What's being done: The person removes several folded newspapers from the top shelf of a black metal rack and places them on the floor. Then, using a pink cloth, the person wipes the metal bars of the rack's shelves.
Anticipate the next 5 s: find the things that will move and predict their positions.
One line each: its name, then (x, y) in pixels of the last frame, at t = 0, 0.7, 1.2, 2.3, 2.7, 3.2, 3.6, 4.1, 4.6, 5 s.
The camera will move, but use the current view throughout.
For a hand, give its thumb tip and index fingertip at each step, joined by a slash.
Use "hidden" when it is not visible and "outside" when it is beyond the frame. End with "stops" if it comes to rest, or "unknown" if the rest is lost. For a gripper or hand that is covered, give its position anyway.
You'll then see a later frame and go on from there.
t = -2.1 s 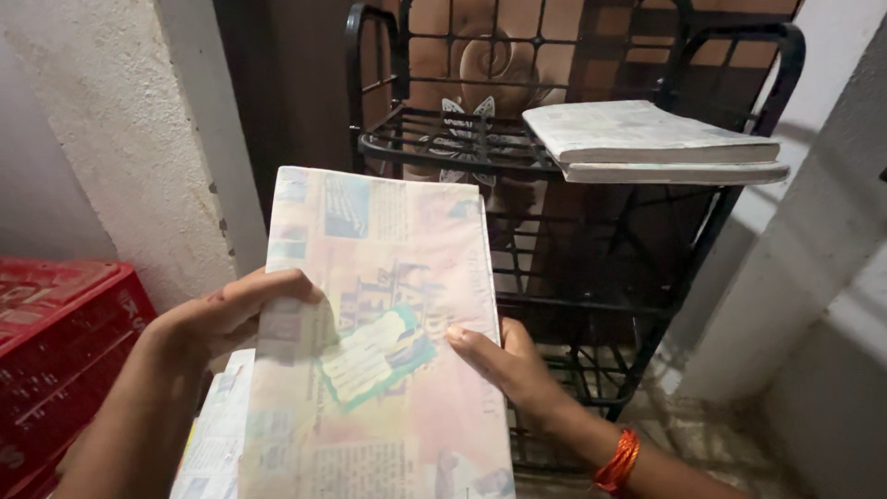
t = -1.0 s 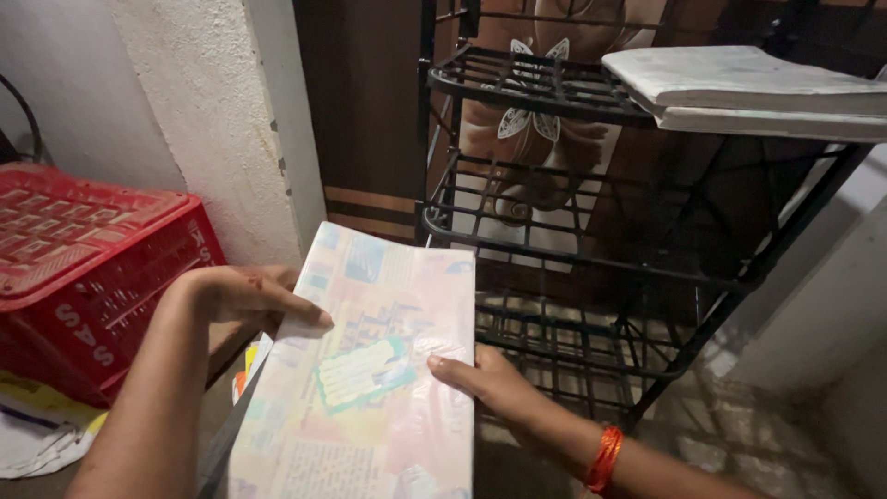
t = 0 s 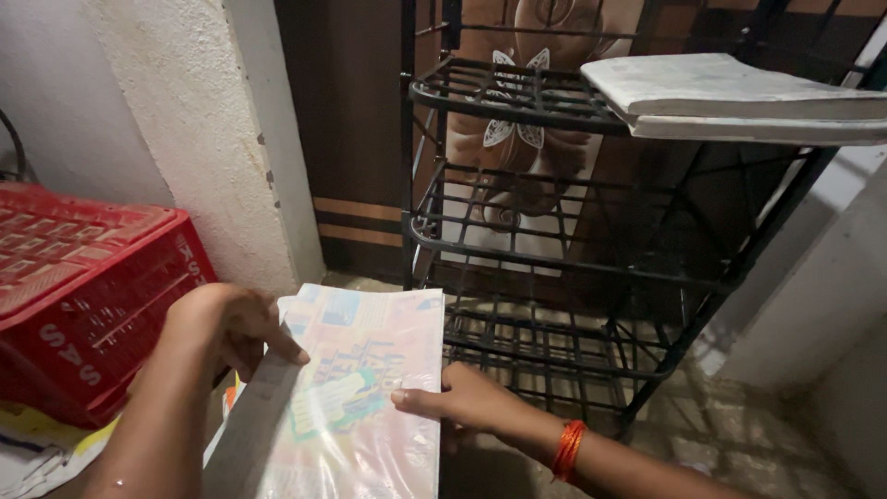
pastel pink newspaper-covered notebook with teal label: (344, 405) (390, 356) stops
left hand: (301, 358)/(268, 363) (383, 265)/(361, 273) (535, 205)/(536, 178) (566, 194)/(585, 104) (551, 196)/(578, 104) (556, 199)/(579, 107) (556, 200)/(577, 107) (553, 201)/(571, 108) stops
right hand: (399, 394)/(420, 419) (432, 372)/(457, 391) (589, 182)/(605, 193) (697, 112)/(702, 84) (700, 110)/(691, 87) (704, 105)/(697, 98) (702, 97)/(700, 98) (730, 112)/(727, 105) (752, 150)/(731, 138) (671, 175)/(716, 135)

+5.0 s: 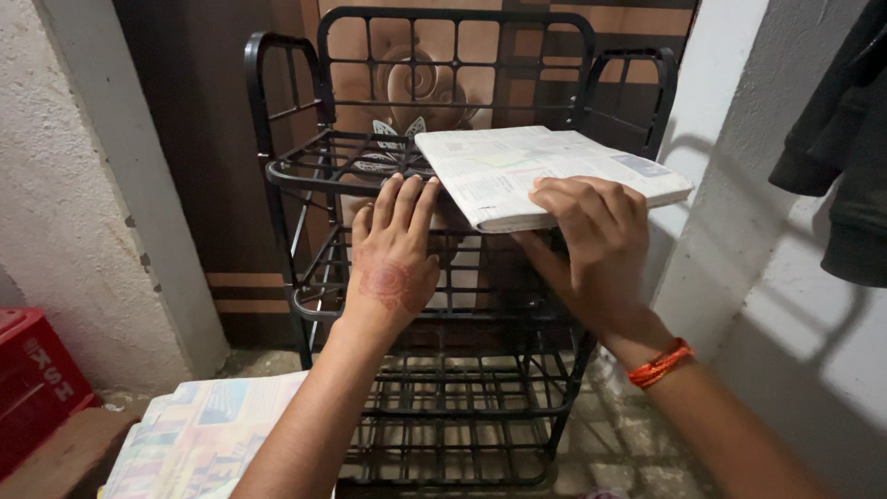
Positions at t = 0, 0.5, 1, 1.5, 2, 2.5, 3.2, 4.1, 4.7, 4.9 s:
newspaper-covered notebook with green and yellow label: (541, 166) (538, 172) (534, 174) (527, 178) (514, 188) (506, 191) (504, 194) (464, 242) (341, 327) (308, 372)
left hand: (432, 261)/(428, 179) (432, 262)/(426, 183) (411, 268)/(420, 185) (395, 205)/(412, 216) (435, 224)/(449, 220) (427, 228)/(442, 226) (419, 233)/(433, 226) (394, 254)/(417, 259) (284, 237)/(295, 237) (255, 249)/(261, 266)
right hand: (512, 232)/(538, 198) (518, 243)/(528, 221) (516, 264)/(519, 243) (509, 287)/(506, 262) (484, 311)/(487, 286) (508, 264)/(503, 284) (599, 205)/(623, 211) (546, 247)/(528, 245) (433, 348)/(425, 338) (393, 391)/(383, 366)

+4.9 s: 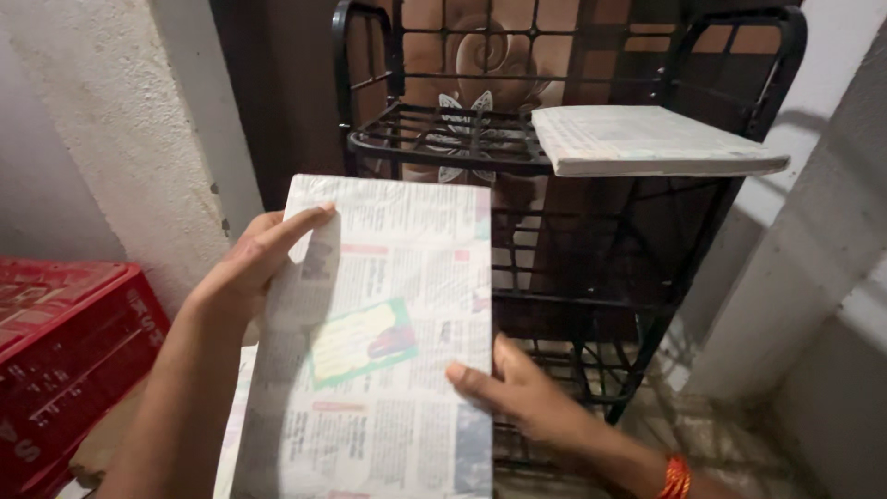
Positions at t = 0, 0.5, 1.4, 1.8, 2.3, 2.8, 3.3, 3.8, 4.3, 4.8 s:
newspaper-covered notebook with green and yellow label: (377, 340) (322, 382) (294, 420) (291, 429) (303, 404) stops
plain white newspaper-covered notebook: (644, 140) (644, 140) (644, 140) (644, 140) (644, 140) (644, 140) (644, 140) (640, 132) (639, 141) (614, 165)
left hand: (323, 213)/(326, 231) (307, 272)/(293, 287) (287, 334)/(271, 357) (277, 340)/(253, 344) (380, 294)/(352, 277) (512, 231)/(500, 204) (541, 204)/(547, 147) (519, 218)/(518, 143) (516, 232)/(515, 147) (470, 193)/(495, 146)
right hand: (454, 365)/(442, 339) (390, 410)/(382, 385) (362, 431)/(373, 388) (391, 421)/(392, 404) (455, 298)/(454, 296) (564, 210)/(561, 196) (592, 200)/(619, 114) (631, 178)/(612, 137) (623, 192)/(600, 150) (624, 224)/(577, 188)

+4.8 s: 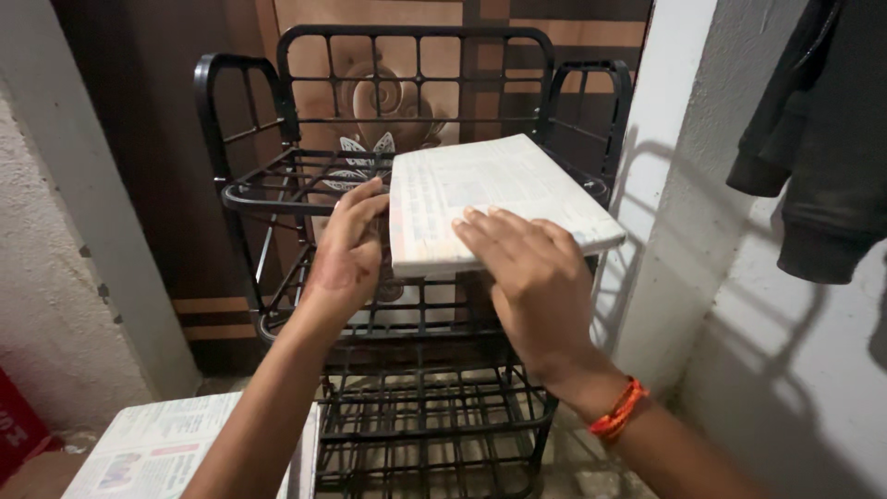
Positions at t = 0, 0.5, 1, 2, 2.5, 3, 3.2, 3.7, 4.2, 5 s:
plain white newspaper-covered notebook: (488, 202) (472, 215) (445, 239) (302, 351) (236, 428) outside outside outside (172, 477) (172, 477)
left hand: (367, 235)/(386, 190) (394, 230)/(395, 232) (377, 263)/(383, 261) (192, 317)/(237, 293) (164, 372)/(137, 348) (149, 428)/(116, 434) (147, 447)/(109, 469) (132, 457)/(96, 462) (327, 406)/(315, 376) (476, 413)/(474, 402)
right hand: (505, 253)/(458, 225) (486, 306)/(449, 283) (431, 394)/(404, 346) (457, 306)/(432, 323) (378, 350)/(365, 369) (331, 406)/(319, 422) (326, 413)/(322, 435) (322, 420)/(320, 441) (375, 409)/(375, 419) (509, 424)/(503, 425)

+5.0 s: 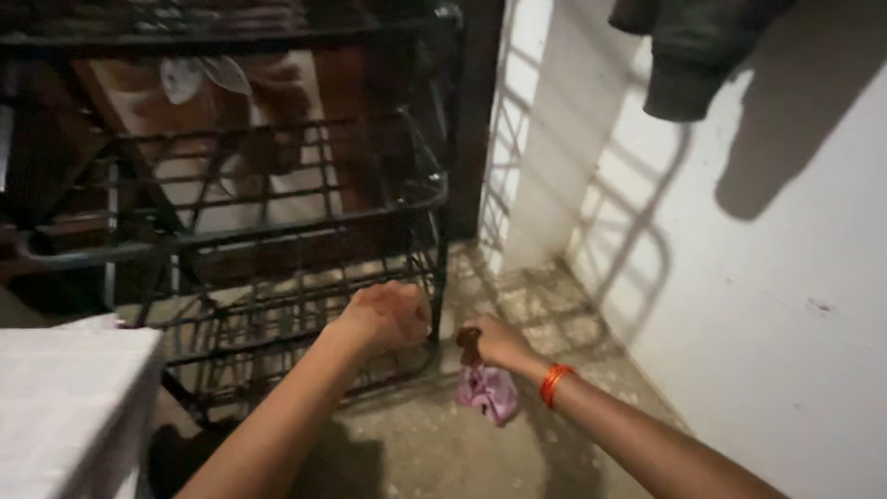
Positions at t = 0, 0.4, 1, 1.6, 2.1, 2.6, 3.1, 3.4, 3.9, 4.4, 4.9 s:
pink cloth: (486, 392) (486, 392) (486, 392) (522, 409) (535, 448) (500, 358) (317, 239) (340, 236) (358, 200) (350, 208) (419, 184)
left hand: (422, 336)/(423, 324) (446, 334)/(442, 325) (476, 381)/(466, 340) (505, 429)/(500, 388) (518, 446)/(524, 429) (497, 360)/(505, 327) (386, 255)/(392, 195) (313, 247)/(306, 196) (323, 241)/(316, 209) (337, 243)/(321, 217) (343, 246)/(322, 220)
right hand: (466, 343)/(460, 344) (485, 336)/(487, 348) (507, 344)/(510, 342) (514, 412)/(514, 395) (529, 429)/(520, 404) (502, 341)/(494, 316) (399, 211)/(388, 180) (376, 213)/(388, 190) (334, 208)/(319, 198) (376, 217)/(372, 198) (435, 189)/(446, 184)

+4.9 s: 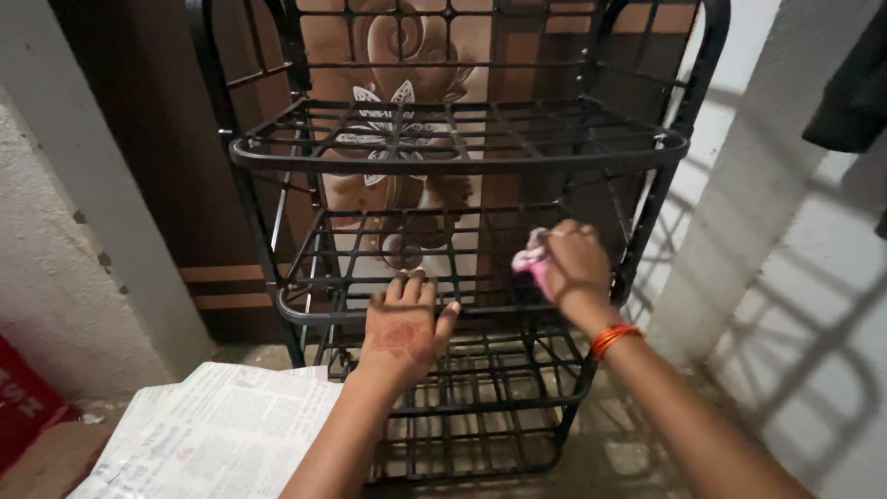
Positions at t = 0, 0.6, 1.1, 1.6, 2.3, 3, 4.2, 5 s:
pink cloth: (538, 261) (485, 253) (468, 246) (468, 247) (480, 241) (469, 255) (501, 224) (477, 229)
left hand: (452, 311)/(430, 286) (458, 308)/(434, 281) (459, 307)/(432, 275) (451, 298)/(431, 287) (437, 289)/(422, 287) stops
right hand: (528, 259)/(537, 254) (498, 256)/(484, 242) (452, 266)/(421, 252) (468, 250)/(464, 249) (459, 272)/(414, 254) (464, 238)/(479, 255) (513, 208)/(493, 206) (503, 225)/(477, 221)

